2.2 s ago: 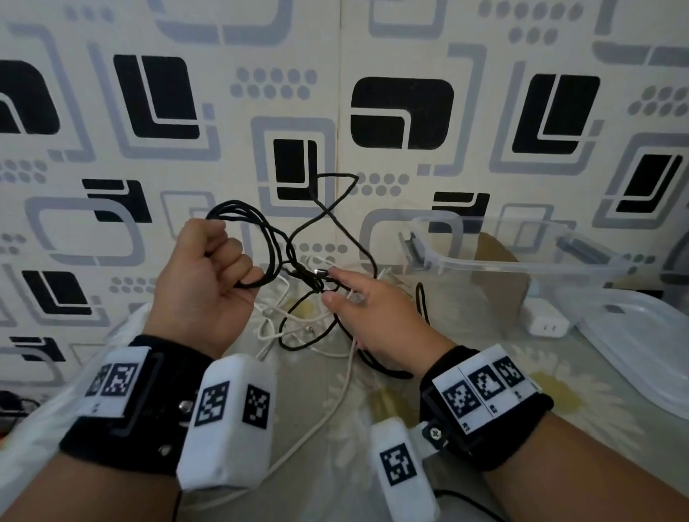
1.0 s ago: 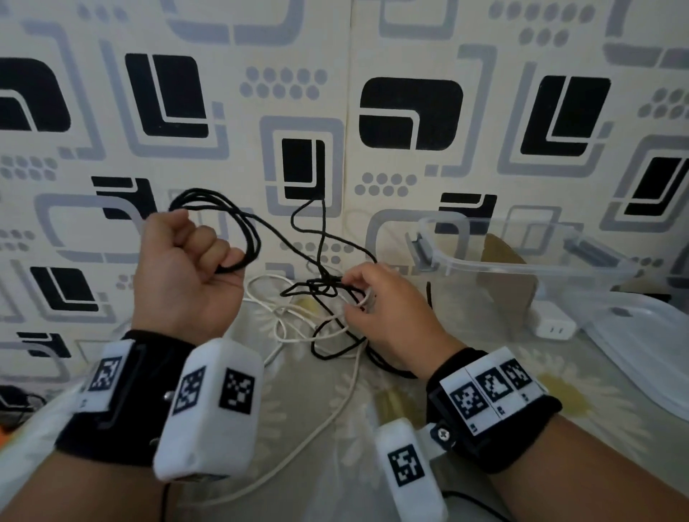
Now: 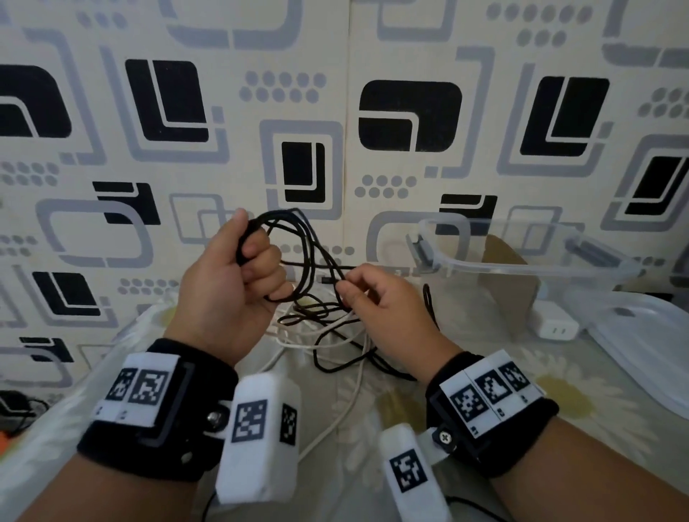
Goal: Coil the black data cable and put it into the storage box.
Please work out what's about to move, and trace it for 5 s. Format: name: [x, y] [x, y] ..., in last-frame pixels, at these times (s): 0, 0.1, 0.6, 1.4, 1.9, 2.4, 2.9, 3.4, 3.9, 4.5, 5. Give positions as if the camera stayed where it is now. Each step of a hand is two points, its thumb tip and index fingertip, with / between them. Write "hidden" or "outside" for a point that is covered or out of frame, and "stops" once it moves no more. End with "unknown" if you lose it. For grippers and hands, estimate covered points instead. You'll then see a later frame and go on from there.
black data cable: [309, 253] [301, 248] [270, 235] [270, 231] [309, 252] [286, 252] [285, 280] [314, 264] [317, 283] [310, 295] [303, 266]
white cable: [310, 339] [310, 339] [310, 339] [310, 339] [310, 339] [310, 339] [310, 339] [310, 339] [329, 369] [327, 367] [310, 337]
left hand: [246, 211]/[247, 255] [235, 210]/[243, 251] [185, 205]/[196, 238] [190, 199]/[194, 231] [248, 210]/[246, 248] [227, 218]/[231, 236] [279, 231]/[293, 253] [325, 275]/[319, 288] [324, 293]/[313, 310] [324, 306]/[306, 314] [303, 250]/[292, 267]
right hand: [339, 281]/[342, 296] [331, 298]/[335, 291] [335, 301]/[343, 320] [356, 296]/[365, 302] [352, 280]/[351, 280] [333, 302]/[321, 291] [339, 314]/[302, 298] [334, 320]/[347, 309] [343, 310]/[353, 304] [329, 315]/[341, 326] [316, 285]/[335, 301]

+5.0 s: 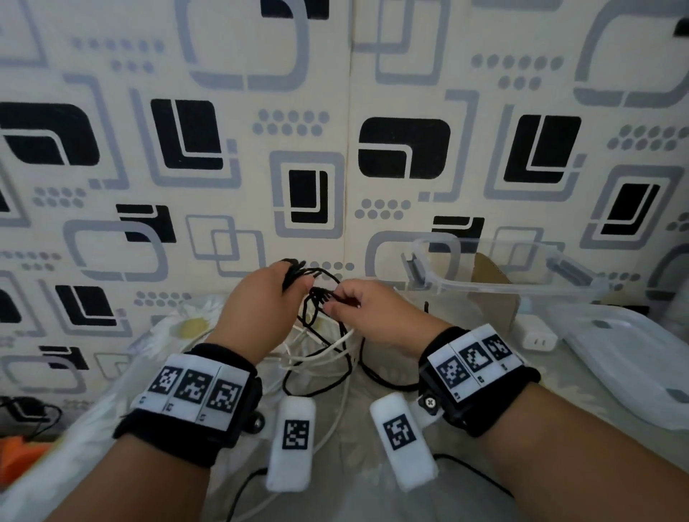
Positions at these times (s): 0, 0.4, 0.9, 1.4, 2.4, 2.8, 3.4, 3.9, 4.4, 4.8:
black data cable: [309, 285] [293, 245] [272, 222] [265, 232] [173, 114] [151, 115] [242, 154] [255, 186] [281, 186] [239, 196]
white cable: [318, 350] [305, 325] [321, 322] [325, 314] [290, 350] [289, 347] [278, 365] stops
left hand: [309, 271]/[299, 286] [306, 259]/[282, 267] [206, 233]/[193, 243] [191, 257]/[173, 270] [76, 17]/[117, 58] [48, 18]/[72, 47] [188, 77]/[235, 108] [227, 141]/[227, 181] [215, 119]/[196, 152] [150, 137]/[149, 149]
right hand: [321, 303]/[337, 316] [313, 255]/[324, 266] [371, 188]/[370, 208] [418, 183]/[408, 195] [332, 239]/[316, 236] [367, 214]/[349, 218] [328, 149]/[312, 163] [338, 185]/[338, 214] [293, 249]/[322, 237] [288, 274]/[287, 284]

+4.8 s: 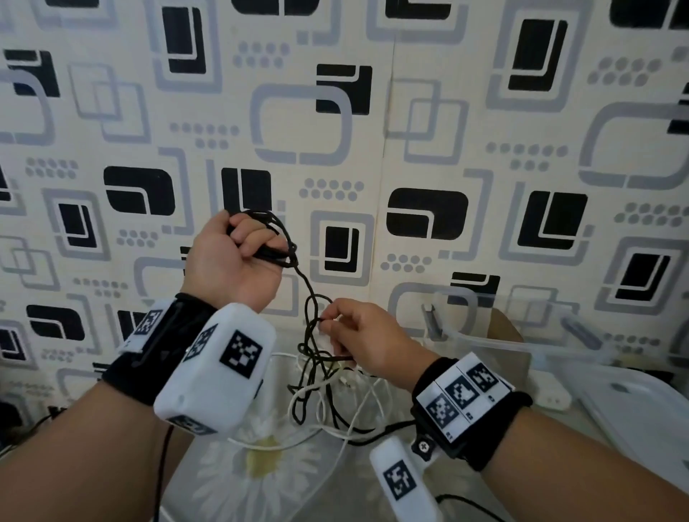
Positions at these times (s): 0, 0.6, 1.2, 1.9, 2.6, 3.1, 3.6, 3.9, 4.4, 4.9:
black data cable: [292, 256] [306, 310] [309, 308] [287, 260] [271, 232] [260, 212] [301, 258] [302, 274] [310, 284] [368, 305]
left hand: [231, 211]/[234, 223] [315, 243]/[312, 256] [325, 270]/[313, 278] [272, 223]/[268, 232] unknown
right hand: [323, 321]/[322, 329] [316, 318]/[314, 320] [329, 319]/[323, 297] [314, 394]/[312, 359] [372, 410]/[362, 383] [308, 249]/[324, 221] [375, 221]/[360, 229] [401, 251]/[384, 262] [441, 290]/[437, 295] [366, 384]/[360, 342]

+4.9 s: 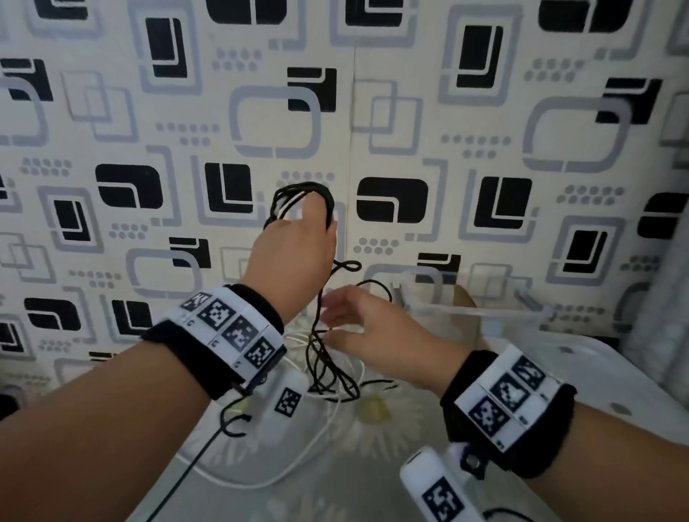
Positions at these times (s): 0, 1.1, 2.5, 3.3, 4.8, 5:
black data cable: [326, 269] [344, 330] [351, 313] [381, 318] [369, 313] [369, 308]
left hand: [331, 230]/[315, 224] [348, 318]/[325, 316] [342, 314]/[317, 325] [346, 268]/[355, 304] [327, 263]/[339, 288] [332, 265]/[346, 292]
right hand: [323, 332]/[320, 301] [385, 318]/[389, 344] [405, 322]/[406, 315] [372, 330]/[353, 307] [368, 310]/[359, 343] [366, 301]/[359, 324]

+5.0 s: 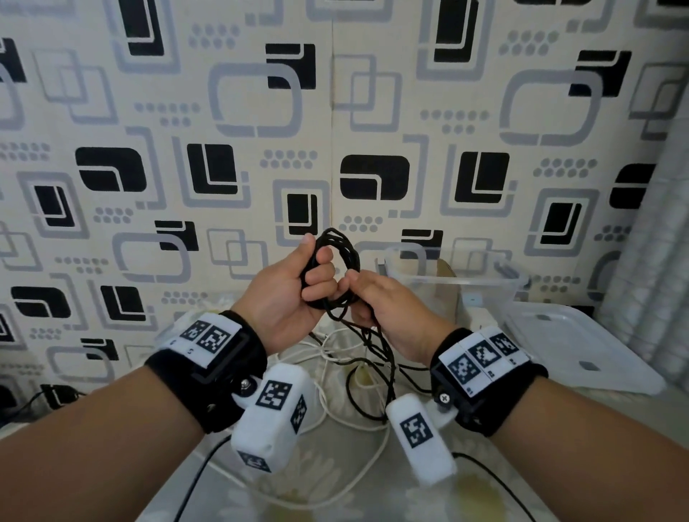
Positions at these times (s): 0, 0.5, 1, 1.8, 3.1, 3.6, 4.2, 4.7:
black data cable: [350, 274] [353, 300] [352, 292] [311, 234] [253, 155] [281, 193] [288, 199] [309, 222]
left hand: [313, 234]/[326, 258] [309, 246]/[347, 266] [331, 231]/[324, 270] [278, 177]/[272, 214] [210, 62]/[217, 108] [249, 111]/[253, 148] [252, 127]/[253, 161] [295, 155]/[284, 187]
right hand: [347, 269]/[341, 291] [356, 273]/[346, 274] [343, 275]/[343, 283] [352, 329]/[367, 328] [320, 172]/[317, 174] [343, 218]/[342, 226] [382, 196]/[355, 183] [367, 258]/[349, 254]

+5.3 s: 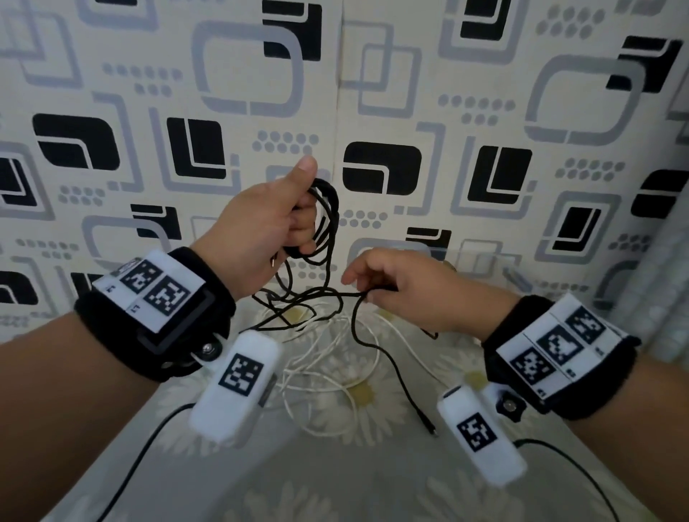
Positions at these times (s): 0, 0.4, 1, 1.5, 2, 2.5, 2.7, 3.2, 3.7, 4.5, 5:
black data cable: [325, 242] [317, 261] [304, 312] [300, 327] [309, 295] [313, 311] [311, 307] [315, 282] [261, 286] [247, 266] [274, 227]
left hand: [315, 155]/[290, 201] [297, 170]/[274, 218] [275, 186]/[253, 237] [326, 318]/[302, 305] [303, 307]/[289, 299] [301, 304]/[290, 298] [307, 313]/[283, 310] [311, 297]/[280, 298] [258, 290]/[226, 299] [266, 265]/[222, 280] [297, 202]/[248, 221]
right hand: [368, 293]/[342, 281] [350, 309]/[349, 302] [316, 325]/[317, 328] [313, 303]/[317, 306] [331, 304]/[323, 282] [334, 333]/[347, 325] [326, 310]/[317, 270] [374, 262]/[373, 262] [524, 193]/[531, 189] [458, 287]/[444, 271] [369, 287]/[364, 290]

